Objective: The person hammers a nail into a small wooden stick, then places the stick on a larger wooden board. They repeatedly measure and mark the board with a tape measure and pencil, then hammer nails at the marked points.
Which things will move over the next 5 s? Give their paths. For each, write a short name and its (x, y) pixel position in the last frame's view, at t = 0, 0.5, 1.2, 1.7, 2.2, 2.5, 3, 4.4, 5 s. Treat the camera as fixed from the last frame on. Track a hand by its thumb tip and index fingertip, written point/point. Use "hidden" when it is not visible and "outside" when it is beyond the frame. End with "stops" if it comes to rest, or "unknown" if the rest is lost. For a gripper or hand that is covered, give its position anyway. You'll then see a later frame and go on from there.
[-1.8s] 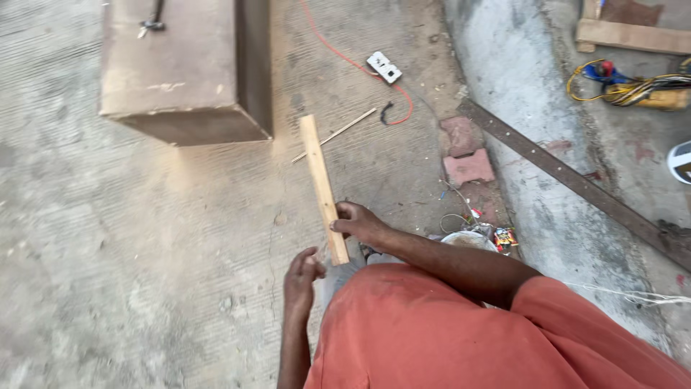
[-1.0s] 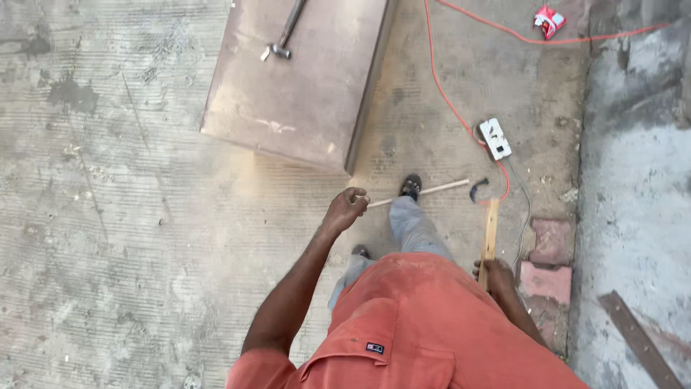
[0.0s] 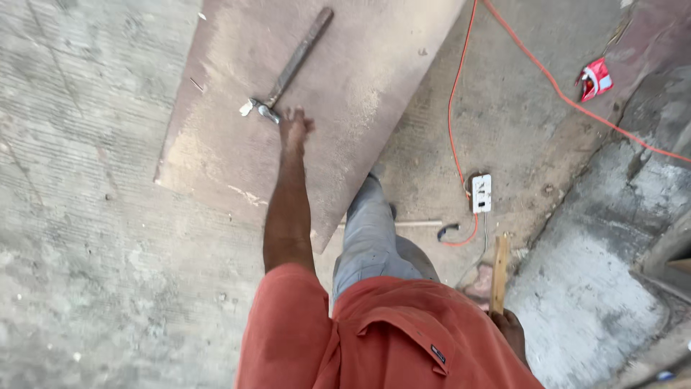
small wooden stick: (500, 279) (500, 291) (478, 319) (485, 362) (520, 387) (528, 371) (561, 335) (521, 356) (515, 364)
hammer: (295, 65) (311, 122) (350, 192) (415, 270) (478, 318) (473, 311) (532, 351) (561, 380) (552, 387)
left hand: (299, 103)/(286, 103) (296, 118)/(292, 127) (366, 187)/(366, 161) (441, 272)/(444, 249) (473, 320)/(462, 310) (467, 314)/(455, 305) (521, 356)/(507, 346) outside/(553, 361) outside/(539, 371)
right hand: (496, 307)/(490, 306) (495, 334)/(488, 328) (464, 342)/(459, 334) (463, 364)/(457, 356) outside/(490, 381) (505, 380)/(498, 368) (536, 351)/(528, 343) (523, 365)/(514, 350) (514, 374)/(503, 359)

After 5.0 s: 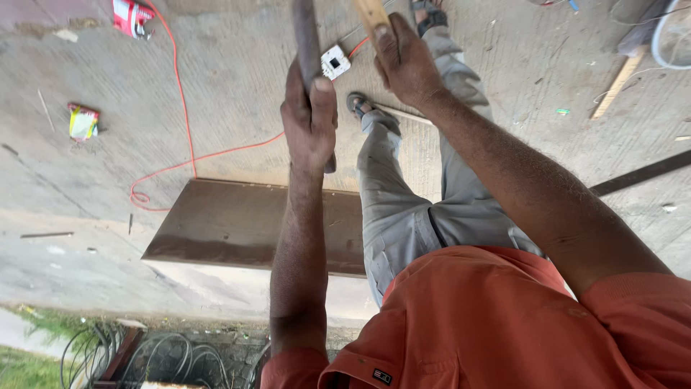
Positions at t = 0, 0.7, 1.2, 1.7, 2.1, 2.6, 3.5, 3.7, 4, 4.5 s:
small wooden stick: (370, 13) (373, 57) (378, 36) (383, 73) (385, 1) (362, 35) (338, 19) (340, 2) (398, 11) outside
hammer: (310, 54) (317, 94) (316, 86) (256, 54) (179, 74) (304, 71) (297, 69) (305, 69) (355, 91) outside
left hand: (326, 83)/(313, 55) (386, 138)/(358, 123) (379, 131)/(354, 119) (319, 119)/(292, 97) (234, 84)/(223, 73) (321, 106)/(322, 87) (314, 95)/(319, 75) (316, 86)/(331, 89) (366, 95)/(362, 102) outside
right hand: (381, 30)/(377, 34) (382, 80)/(361, 106) (415, 67)/(416, 50) (449, 51)/(440, 12) (404, 22)/(416, 15) (356, 12)/(360, 22) (339, 26)/(341, 34) (351, 19)/(354, 26) (437, 63)/(441, 65) (534, 74)/(532, 79)

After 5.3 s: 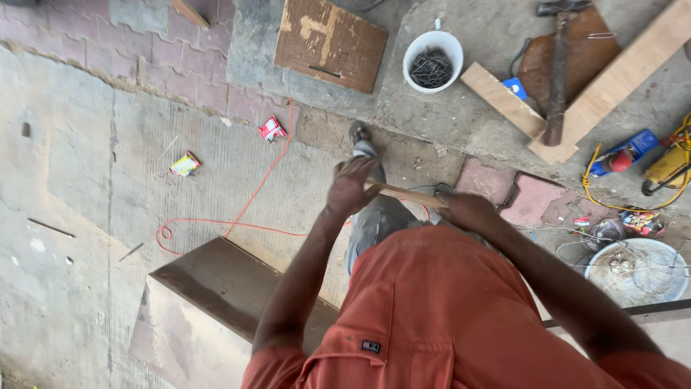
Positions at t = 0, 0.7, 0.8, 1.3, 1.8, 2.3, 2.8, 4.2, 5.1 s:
small wooden stick: (405, 194) (287, 54) (268, 26) (266, 63) (256, 113) (278, 71) (252, 100) (310, 132) (321, 164)
worn brown wooden board with slot: (330, 43) (330, 43) (330, 43) (320, 83) (314, 113) (317, 115) (307, 129) (383, 143) (392, 160)
left hand: (382, 188)/(377, 161) (272, 76)/(267, 70) (265, 55)/(260, 43) (276, 76)/(272, 70) (267, 124)/(262, 121) (266, 87)/(263, 78) (253, 115)/(254, 114) (323, 150)/(328, 143) (332, 182)/(335, 180)
right hand: (439, 213)/(442, 200) (360, 144)/(377, 119) (358, 158)/(371, 137) (322, 171)/(332, 163) (320, 164)/(322, 165) (314, 153)/(310, 153) (315, 153)/(311, 158) (419, 165)/(415, 167) (428, 180)/(423, 185)

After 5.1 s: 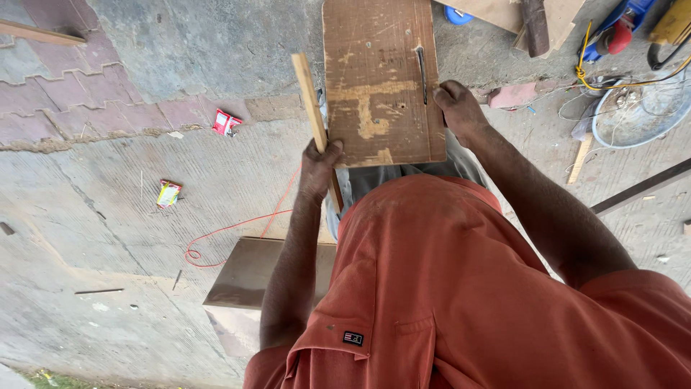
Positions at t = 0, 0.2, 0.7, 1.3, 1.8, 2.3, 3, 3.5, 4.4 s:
small wooden stick: (317, 130) (330, 159) (314, 160) (326, 163) (336, 179) (327, 116) (348, 137) (362, 138) (359, 145)
worn brown wooden board with slot: (383, 82) (384, 102) (370, 117) (363, 136) (368, 146) (361, 143) (363, 145) (367, 145) (365, 152)
left hand: (339, 145)/(339, 139) (348, 170)/(348, 166) (330, 174)/(329, 171) (320, 192)/(314, 178) (317, 203)/(314, 189) (320, 126)/(322, 133) (353, 155)/(343, 155) (358, 138)/(349, 135) (359, 86)/(361, 68)
right hand: (436, 91)/(431, 98) (436, 120)/(437, 123) (418, 153)/(421, 151) (405, 183)/(401, 188) (396, 199)/(395, 200) (396, 198)/(391, 202) (374, 205)/(383, 205) (372, 205)/(385, 204) (370, 210)/(388, 205)

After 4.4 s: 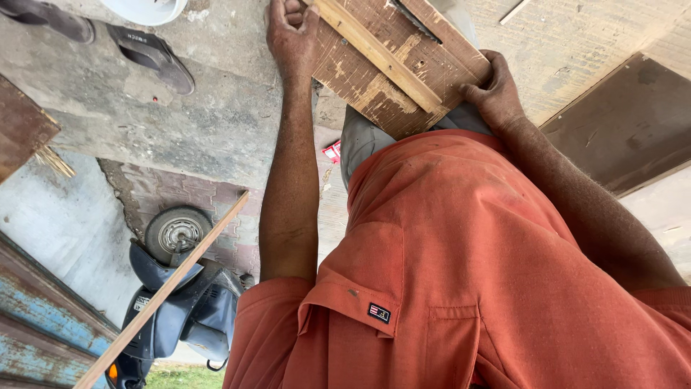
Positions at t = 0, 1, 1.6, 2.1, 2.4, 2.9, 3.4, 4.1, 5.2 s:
small wooden stick: (373, 52) (357, 47) (369, 25) (369, 27) (373, 26) (376, 34) (373, 51) (376, 50) (370, 46)
worn brown wooden board with slot: (387, 49) (383, 40) (396, 39) (381, 50) (357, 62) (390, 39) (391, 43) stops
left hand: (313, 11)/outside (275, 8)/outside (300, 3)/outside (300, 12)/(292, 3) (298, 12)/(292, 3) (281, 4)/outside (307, 10)/outside (308, 7)/(302, 0) (305, 9)/outside
right hand: (459, 87)/(476, 55) (422, 110)/(411, 88) (421, 22)/(375, 44) (419, 13)/(369, 44) (420, 14)/(373, 38) (420, 108)/(414, 60) (430, 120)/(441, 79) (435, 116)/(440, 85) (434, 114)/(438, 81)

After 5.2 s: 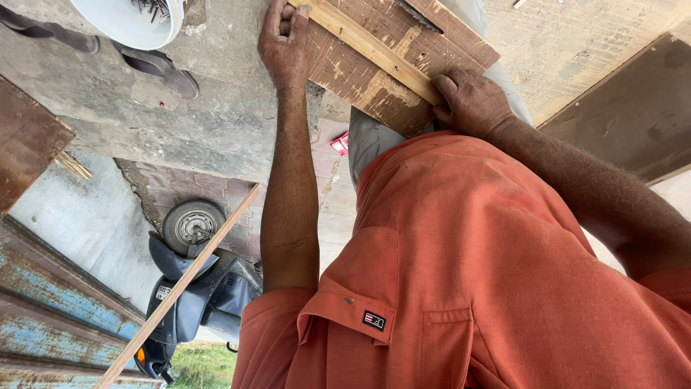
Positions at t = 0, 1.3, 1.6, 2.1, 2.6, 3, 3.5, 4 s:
small wooden stick: (369, 48) (366, 31) (368, 34) (361, 38) (372, 28) (356, 19) (356, 19) (364, 26)
worn brown wooden board with slot: (391, 45) (393, 26) (392, 20) (385, 24) (384, 22) (368, 25) stops
blue tape measure: hidden hidden hidden hidden outside (344, 81) (356, 118) (323, 154)
left hand: (303, 14)/outside outside outside unknown
right hand: (435, 113)/(438, 80) (399, 78)/(390, 57) (401, 78)/(388, 57) (397, 86)/(386, 65) (404, 78)/(391, 49) (390, 99)/(384, 65) (406, 107)/(418, 94) (412, 59)/(426, 19)

